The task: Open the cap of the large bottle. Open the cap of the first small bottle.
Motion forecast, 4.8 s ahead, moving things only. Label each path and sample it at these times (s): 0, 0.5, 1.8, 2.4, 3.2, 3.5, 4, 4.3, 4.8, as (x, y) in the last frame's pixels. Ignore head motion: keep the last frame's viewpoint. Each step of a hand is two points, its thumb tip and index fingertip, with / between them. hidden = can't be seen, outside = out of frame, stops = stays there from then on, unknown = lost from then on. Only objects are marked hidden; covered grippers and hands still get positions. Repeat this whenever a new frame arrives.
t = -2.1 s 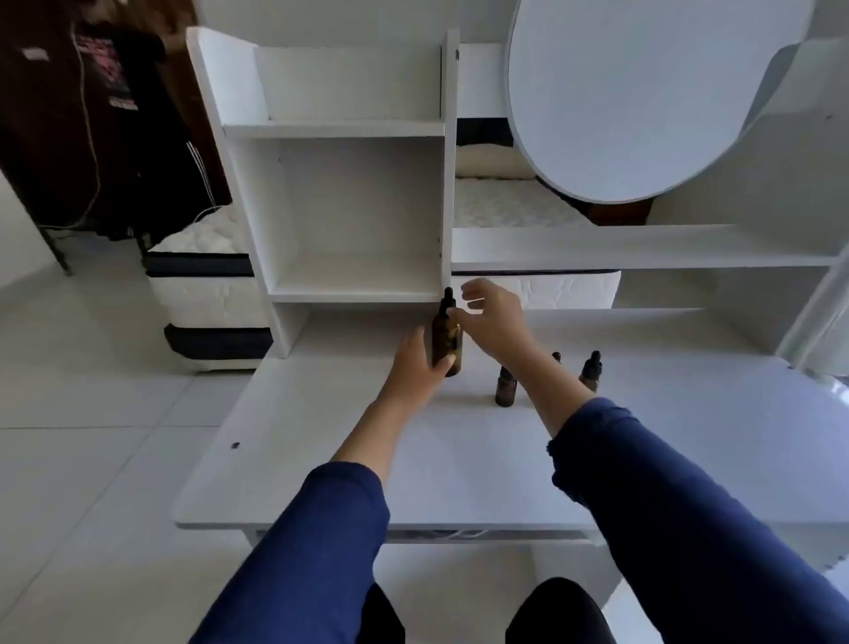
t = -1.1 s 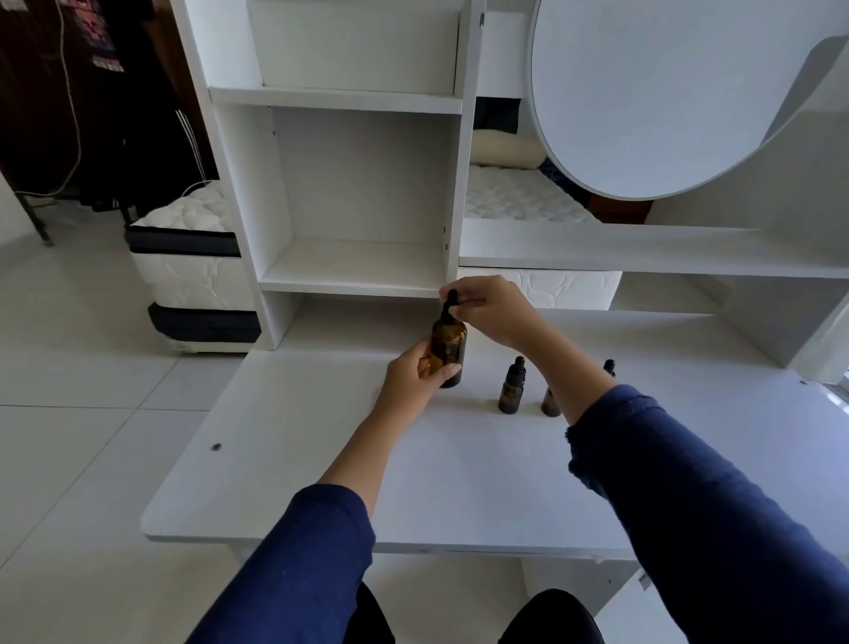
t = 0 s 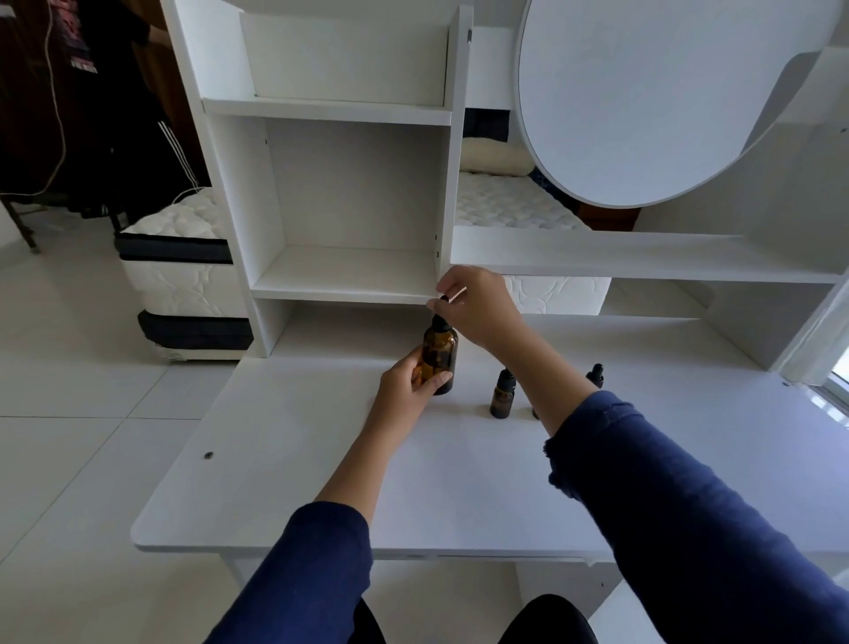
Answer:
small amber glass bottle: (501, 402) (501, 402) (501, 402) (501, 402) (490, 424) (475, 438) stops
small black dropper cap: (507, 378) (507, 378) (507, 378) (507, 378) (499, 395) (484, 411) (480, 416) (477, 417) (475, 423)
left hand: (449, 370)/(432, 341) (449, 370)/(432, 342) (448, 370)/(434, 341) (450, 371)/(444, 346) (461, 434)/(425, 394) (481, 455)/(454, 412) (491, 458)/(481, 454) (486, 461)/(482, 440) (487, 456)/(477, 434)
right hand: (434, 300)/(437, 290) (433, 301)/(441, 293) (447, 299)/(440, 281) (496, 366)/(495, 339) (484, 394)/(491, 386) (469, 412)/(476, 402) (464, 423)/(472, 410) (472, 427)/(463, 411) (476, 408)/(470, 396)

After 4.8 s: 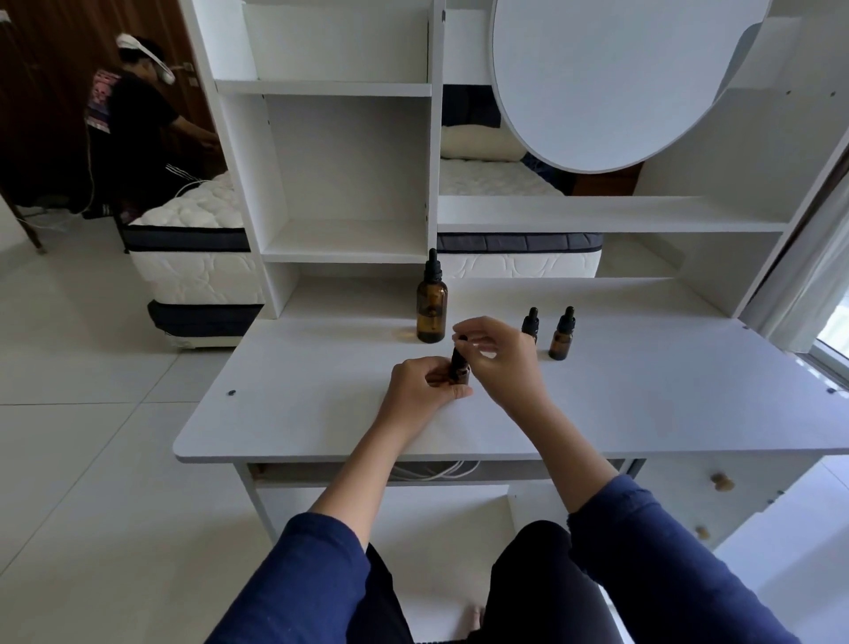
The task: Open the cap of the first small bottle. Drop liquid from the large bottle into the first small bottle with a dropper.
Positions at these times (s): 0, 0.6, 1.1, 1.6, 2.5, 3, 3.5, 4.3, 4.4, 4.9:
large black dropper cap with glass pipette: (432, 266) (432, 266) (432, 266) (432, 266) (432, 266) (429, 265) (430, 267) (441, 200) (450, 195) (470, 259)
small amber glass bottle: (458, 374) (459, 370) (458, 371) (456, 371) (457, 372) (446, 365) stops
small black dropper cap: (460, 353) (489, 312) (513, 366) (501, 377) stops
left hand: (472, 385)/(464, 369) (471, 388)/(462, 367) (471, 391)/(459, 368) (469, 391)/(458, 368) (469, 390)/(464, 368) (453, 376)/(442, 359) stops
right hand: (461, 341)/(455, 332) (499, 295)/(502, 295) (522, 359)/(528, 362) (517, 384)/(512, 371) (503, 308)/(497, 302) (422, 246)/(430, 241) (428, 248)/(426, 252) (445, 180)/(441, 184) (458, 176)/(454, 179) (475, 241)/(474, 240)

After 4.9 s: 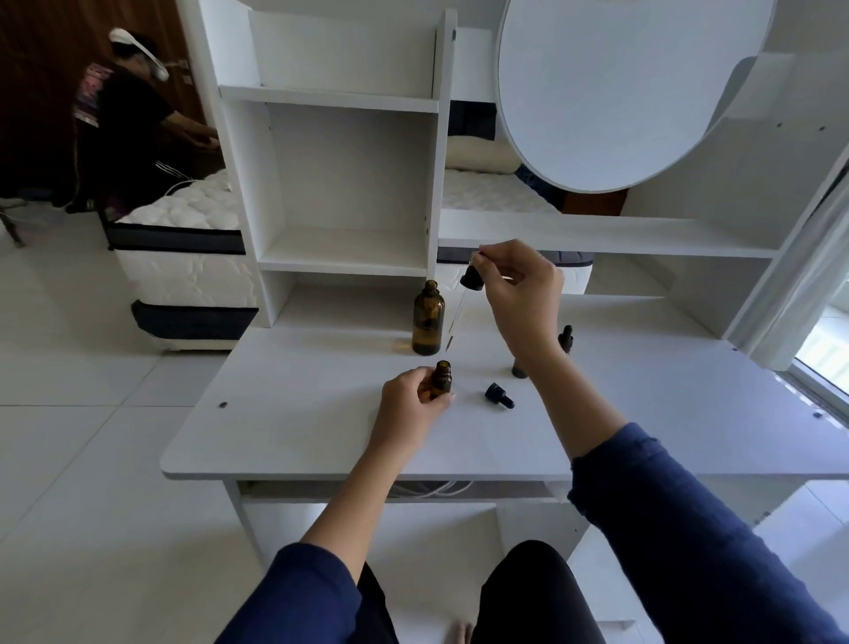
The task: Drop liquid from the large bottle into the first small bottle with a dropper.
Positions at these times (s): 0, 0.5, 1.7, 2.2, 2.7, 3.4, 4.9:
large black dropper cap with glass pipette: (474, 276) (467, 296) (451, 213) (435, 259) (431, 281) (430, 283) (470, 283)
right hand: (480, 259)/(478, 258) (472, 280)/(473, 280) (458, 198)/(456, 197) (439, 247)/(437, 242) (432, 268)/(430, 264) (430, 270)/(430, 262) (477, 265)/(475, 260)

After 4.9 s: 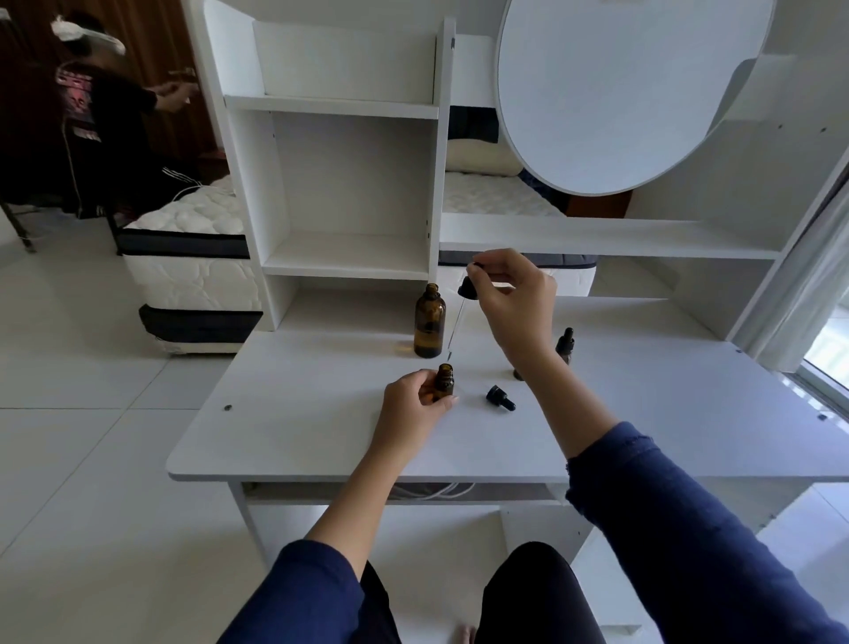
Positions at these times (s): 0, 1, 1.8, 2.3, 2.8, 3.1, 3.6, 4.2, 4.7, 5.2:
large black dropper cap with glass pipette: (470, 287) (467, 291) (443, 238) (431, 279) (431, 286) (429, 286) (438, 240) (472, 258) (472, 291) (467, 299)
right hand: (476, 269)/(474, 264) (472, 272)/(470, 271) (453, 225)/(451, 222) (435, 265)/(433, 262) (433, 271)/(431, 269) (430, 272)/(431, 266) (444, 227)/(440, 221) (479, 240)/(476, 234) (479, 272)/(473, 269) (470, 284)/(467, 281)

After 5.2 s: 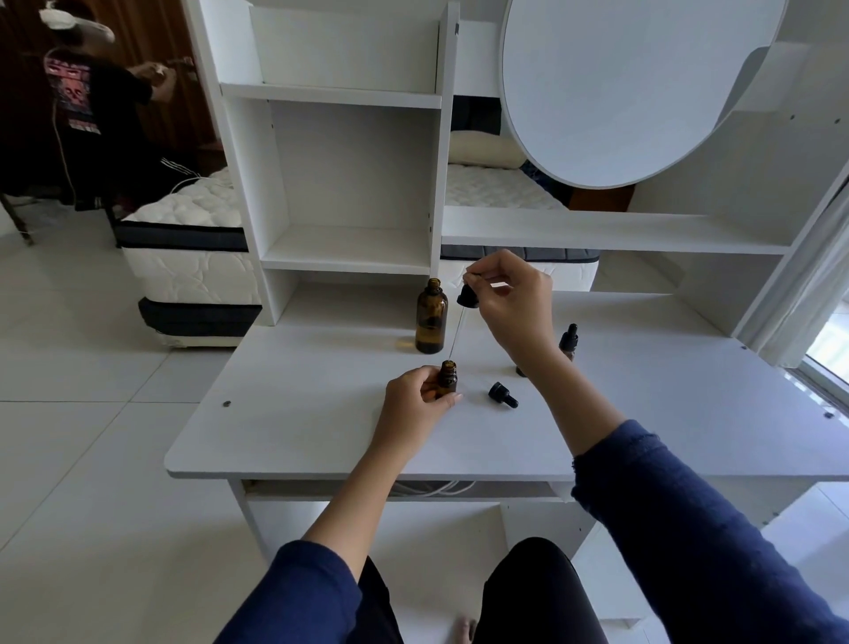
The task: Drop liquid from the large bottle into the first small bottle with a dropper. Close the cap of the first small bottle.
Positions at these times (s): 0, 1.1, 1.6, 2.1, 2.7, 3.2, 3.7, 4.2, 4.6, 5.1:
large black dropper cap with glass pipette: (470, 295) (447, 226) (432, 280) stops
small black dropper cap: (501, 394) (501, 394) (501, 394) (501, 394) (504, 390) (486, 350) (450, 362) stops
right hand: (474, 279)/(470, 276) (458, 212)/(452, 208) (438, 263)/(431, 256) (478, 306)/(473, 296) (496, 389)/(502, 376) (473, 352)/(473, 344) (448, 367)/(448, 358) (457, 359)/(444, 342) (457, 364)/(448, 345) (451, 370)/(445, 344)

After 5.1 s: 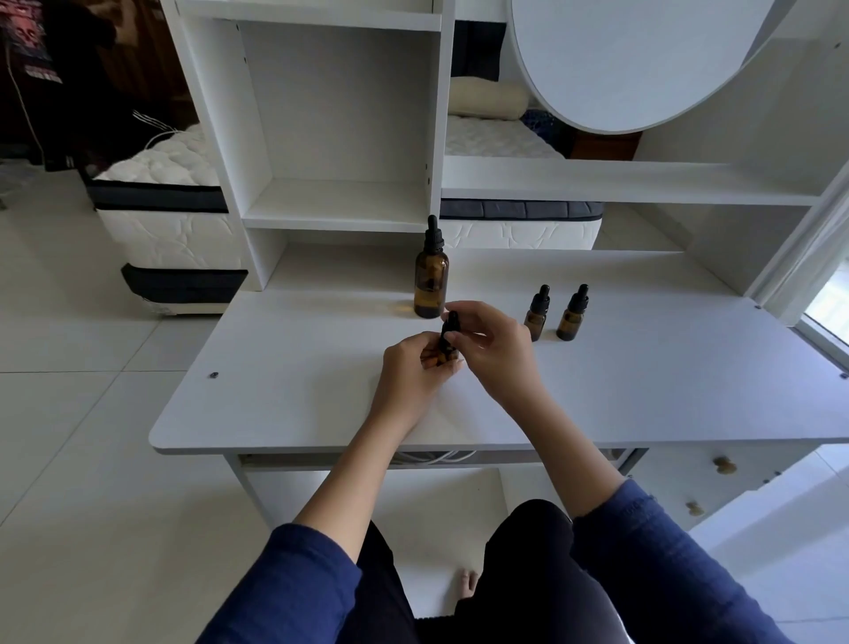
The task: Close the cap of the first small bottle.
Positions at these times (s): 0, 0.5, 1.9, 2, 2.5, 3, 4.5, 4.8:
small amber glass bottle: (444, 353) (447, 352) (447, 354) (454, 354) (590, 353) (617, 324) (617, 316) (617, 316)
small black dropper cap: (450, 331) (452, 328) (458, 325) (465, 324) (602, 325) (630, 298) stops
small amber bottle with black dropper cap: (573, 313) (573, 313) (573, 313) (573, 313) (573, 313) (573, 313) (540, 348) (478, 348)
left hand: (457, 357)/(454, 350) (457, 360)/(455, 347) (457, 363)/(458, 344) (463, 363)/(460, 345) (452, 352)/(446, 326) (451, 353)/(438, 322) (469, 366)/(460, 336) (473, 369)/(470, 346)
right hand: (454, 336)/(447, 308) (446, 335)/(453, 319) (456, 335)/(454, 326) (461, 332)/(460, 324) (592, 334)/(595, 319) (616, 315)/(622, 298) (538, 334)/(539, 322) (476, 333)/(475, 319)

